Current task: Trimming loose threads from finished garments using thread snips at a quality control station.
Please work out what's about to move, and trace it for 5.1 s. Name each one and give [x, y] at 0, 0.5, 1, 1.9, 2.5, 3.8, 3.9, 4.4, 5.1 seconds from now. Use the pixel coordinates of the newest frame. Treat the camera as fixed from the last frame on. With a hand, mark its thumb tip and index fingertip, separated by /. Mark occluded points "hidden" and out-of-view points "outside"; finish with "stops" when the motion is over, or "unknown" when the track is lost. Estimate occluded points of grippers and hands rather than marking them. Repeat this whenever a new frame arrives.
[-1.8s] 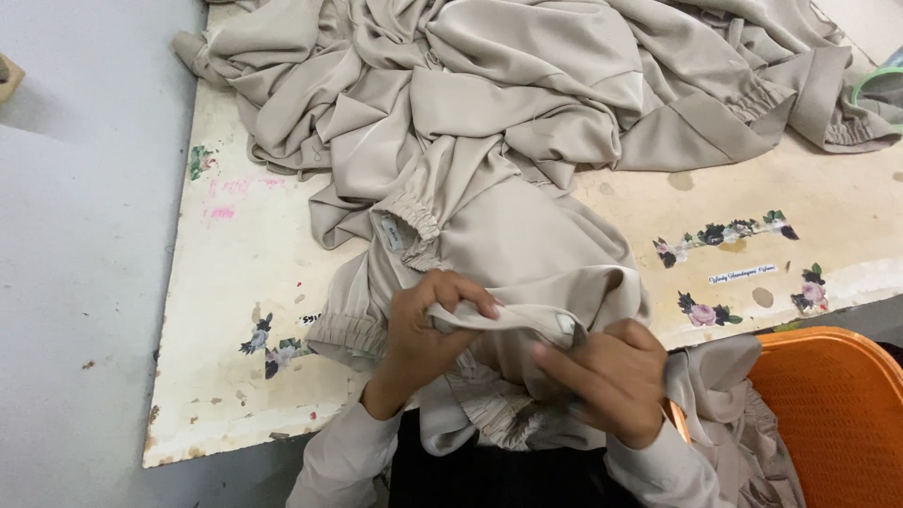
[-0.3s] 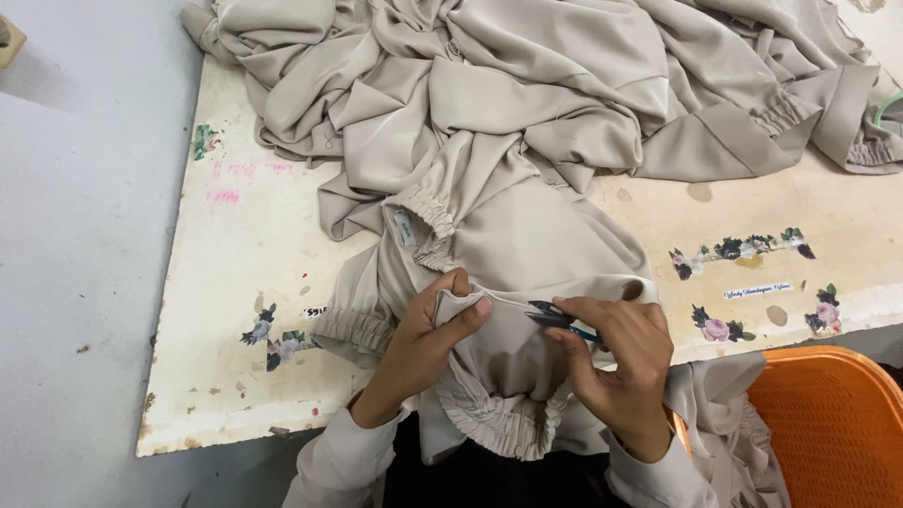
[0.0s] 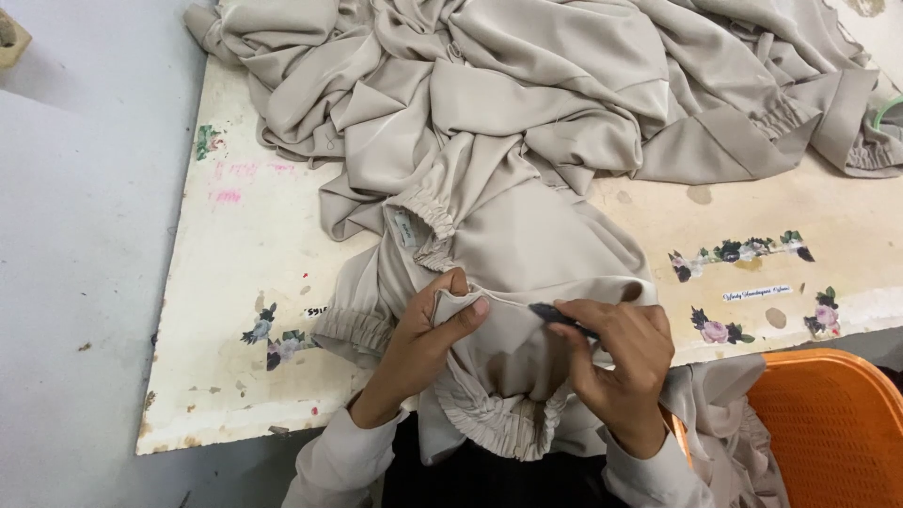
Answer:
beige elastic-waist trousers: [514, 341] [524, 339] [516, 345] [525, 355] stops
teal and black thread snips: [564, 320] [665, 326] [562, 329] [597, 335] [631, 311] [579, 338] [570, 337] [570, 344] [638, 413]
left hand: [484, 299]/[458, 311] [484, 301]/[452, 314] [484, 303]/[452, 317] [492, 322]/[458, 332] [510, 346]/[517, 268] [504, 300]/[488, 320] [510, 308]/[493, 323] [503, 305]/[495, 322] [470, 279]/[515, 309]
right hand: [558, 314]/[560, 309] [638, 284]/[631, 290] [547, 324]/[565, 318] [571, 340]/[577, 325] [577, 311]/[572, 311] [570, 341]/[578, 322] [567, 342]/[573, 323] [564, 347]/[581, 328] [596, 404]/[583, 390]

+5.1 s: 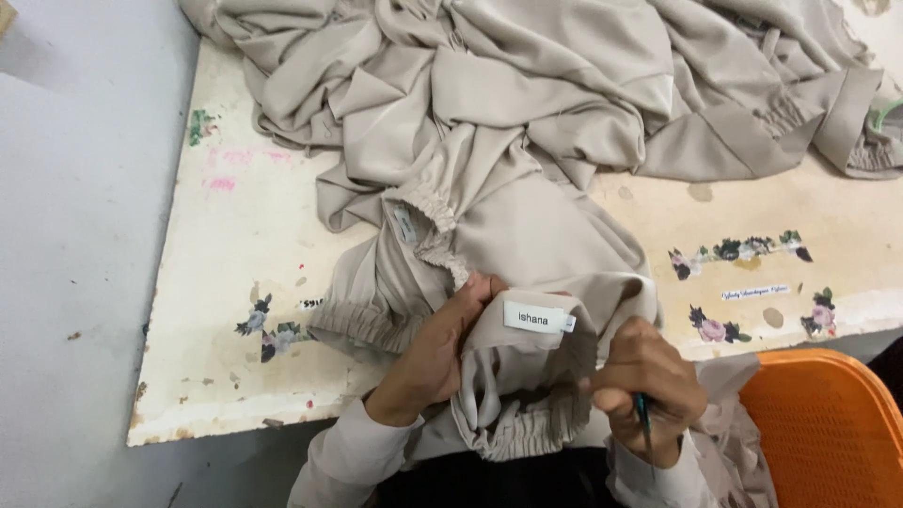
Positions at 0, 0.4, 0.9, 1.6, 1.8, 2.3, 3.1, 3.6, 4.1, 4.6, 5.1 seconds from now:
beige elastic-waist trousers: [522, 356] [506, 348] [511, 354] [510, 357] [503, 354] [512, 354] [535, 345] [529, 340] [496, 334] [508, 350] [497, 337]
teal and black thread snips: [642, 413] [563, 406] [592, 431] [633, 368] [728, 383] [656, 345] [676, 309] [662, 403] [886, 463] [643, 364] [683, 315]
left hand: [474, 274]/[518, 306] [497, 289]/[525, 311] [511, 302]/[531, 301] [492, 327]/[480, 288] [473, 311]/[446, 273] [438, 284]/[411, 271] [517, 284]/[522, 264] [500, 281]/[522, 271] [419, 260]/[463, 250] [443, 289]/[478, 288] [382, 242]/[414, 230]
right hand: [600, 404]/[586, 388] [514, 366]/[517, 346] [575, 399]/[564, 402] [599, 330]/[589, 331] [668, 342]/[670, 346] [609, 337]/[602, 336] [639, 289]/[635, 288] [627, 381]/[609, 379] [850, 390]/[819, 414] [571, 344]/[593, 290] [639, 310]/[630, 315]

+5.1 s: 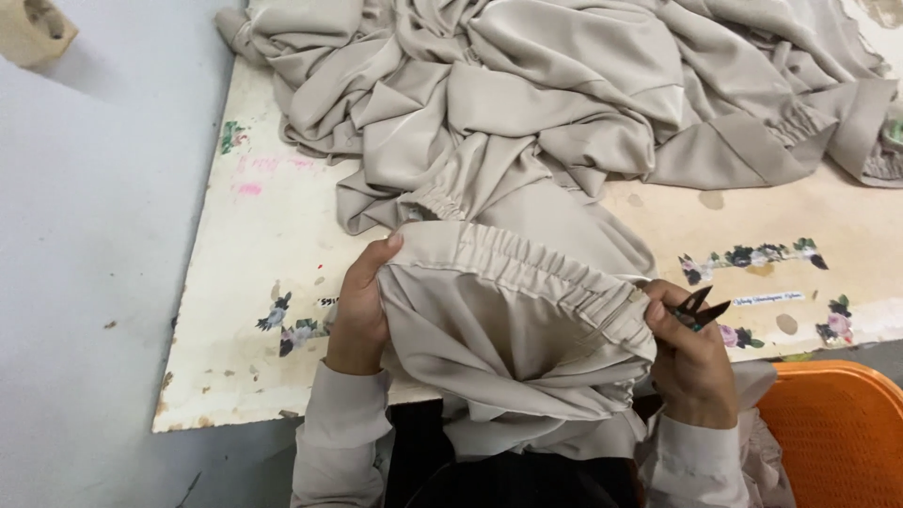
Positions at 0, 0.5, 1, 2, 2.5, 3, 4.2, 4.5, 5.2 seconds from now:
beige elastic-waist trousers: [508, 332] [523, 330] [554, 347] [525, 333] [520, 335] [530, 340] [522, 349] [519, 349] [514, 348]
teal and black thread snips: [691, 312] [691, 302] [714, 294] [821, 388] [632, 363] [660, 373] [569, 331] [565, 332] [600, 363]
left hand: [398, 239]/[429, 229] [460, 264]/[423, 214] [556, 295]/[550, 324] [505, 265]/[475, 300] [493, 283]/[506, 269] [487, 288]/[507, 285] [493, 304]/[508, 297] [491, 306]/[511, 300] [482, 302]/[506, 305]
right hand: [648, 306]/[639, 313] [630, 310]/[637, 286] [642, 295]/[648, 281] [776, 328]/[777, 340] [567, 343]/[581, 312] [611, 367]/[625, 338] [570, 336]/[580, 321] [570, 335]/[575, 323] [548, 360]/[591, 337]

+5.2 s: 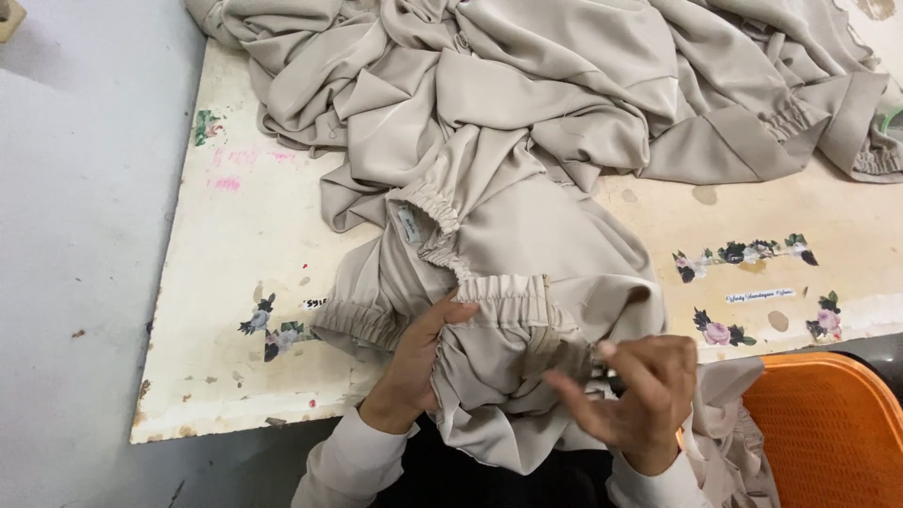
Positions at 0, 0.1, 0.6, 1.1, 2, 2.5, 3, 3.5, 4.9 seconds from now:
teal and black thread snips: [598, 370] [545, 380] [582, 369] [585, 344] [606, 360] [561, 364] [592, 354] hidden [580, 334]
left hand: [474, 305]/[499, 308] [469, 304]/[490, 304] [488, 323]/[481, 302] [489, 349]/[460, 307] [480, 334]/[467, 291] [510, 328]/[485, 292] [510, 352]/[486, 309] [450, 375]/[450, 398] [474, 309]/[497, 302]
right hand: [544, 366]/[589, 344] [524, 374]/[554, 350] [540, 351]/[559, 312] [567, 345]/[584, 313] [590, 352]/[582, 334] [562, 356]/[539, 331] [544, 363]/[574, 287] [557, 372]/[565, 372] [575, 331]/[593, 318]

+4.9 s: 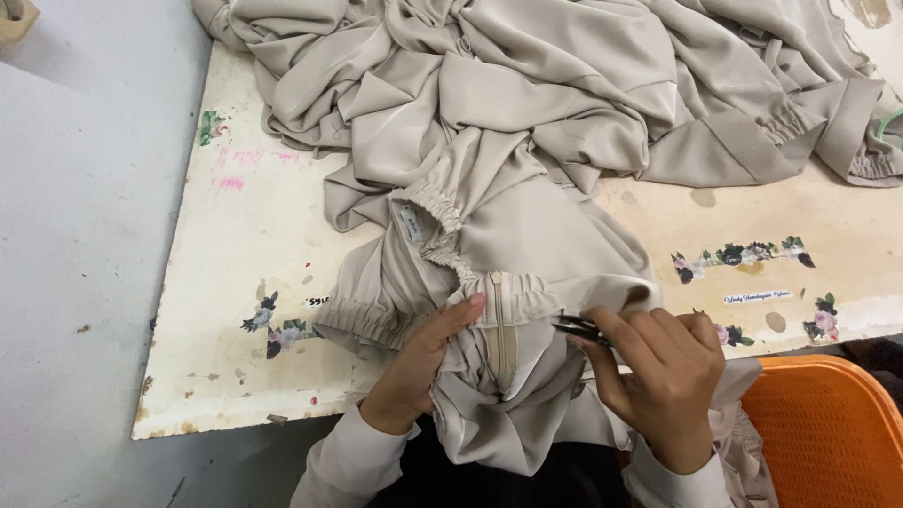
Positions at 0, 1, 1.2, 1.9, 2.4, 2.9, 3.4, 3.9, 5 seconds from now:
teal and black thread snips: [581, 330] [640, 429] [553, 361] [544, 349] [599, 343] [612, 343] [641, 386] [566, 334] [804, 496]
left hand: [477, 306]/[499, 299] [474, 294]/[482, 310] [502, 323]/[515, 301] [500, 323]/[507, 289] [500, 351]/[487, 290] [524, 350]/[513, 290] [521, 354]/[506, 294] [514, 360]/[503, 291] [479, 311]/[482, 276]
right hand: [576, 327]/[594, 314] [595, 415]/[587, 407] [519, 381]/[555, 335] [539, 348]/[551, 336] [549, 336]/[552, 325] [578, 318]/[577, 304] [596, 369]/[592, 380] [562, 338]/[577, 317] [628, 487]/[631, 463]

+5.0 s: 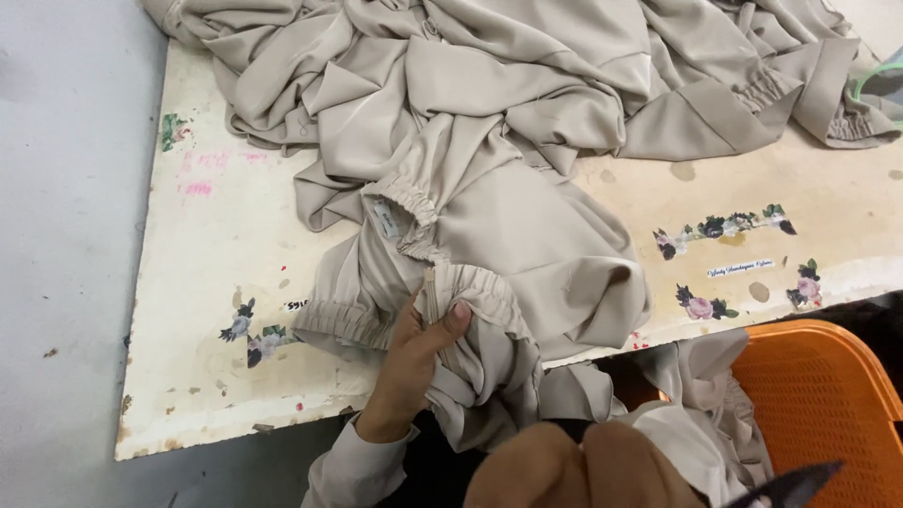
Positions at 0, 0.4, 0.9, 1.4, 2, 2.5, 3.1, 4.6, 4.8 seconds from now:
teal and black thread snips: [783, 488] [581, 342] [542, 321] [534, 324] [583, 351] [568, 364] [563, 303] [532, 326] [532, 324]
left hand: [457, 305]/[461, 268] [464, 311]/[448, 270] [480, 319]/[461, 274] [494, 330]/[473, 270] [487, 324]/[464, 253] [482, 314]/[451, 241] [465, 305]/[426, 231] [477, 316]/[487, 269] [476, 315]/[487, 274]
right hand: [601, 490]/[606, 461] [552, 376]/[570, 326] [542, 334]/[548, 302] [540, 333]/[547, 305] [543, 353]/[561, 315] [532, 345]/[539, 316] [548, 311]/[559, 294] [530, 329]/[538, 311] [529, 327]/[537, 307]

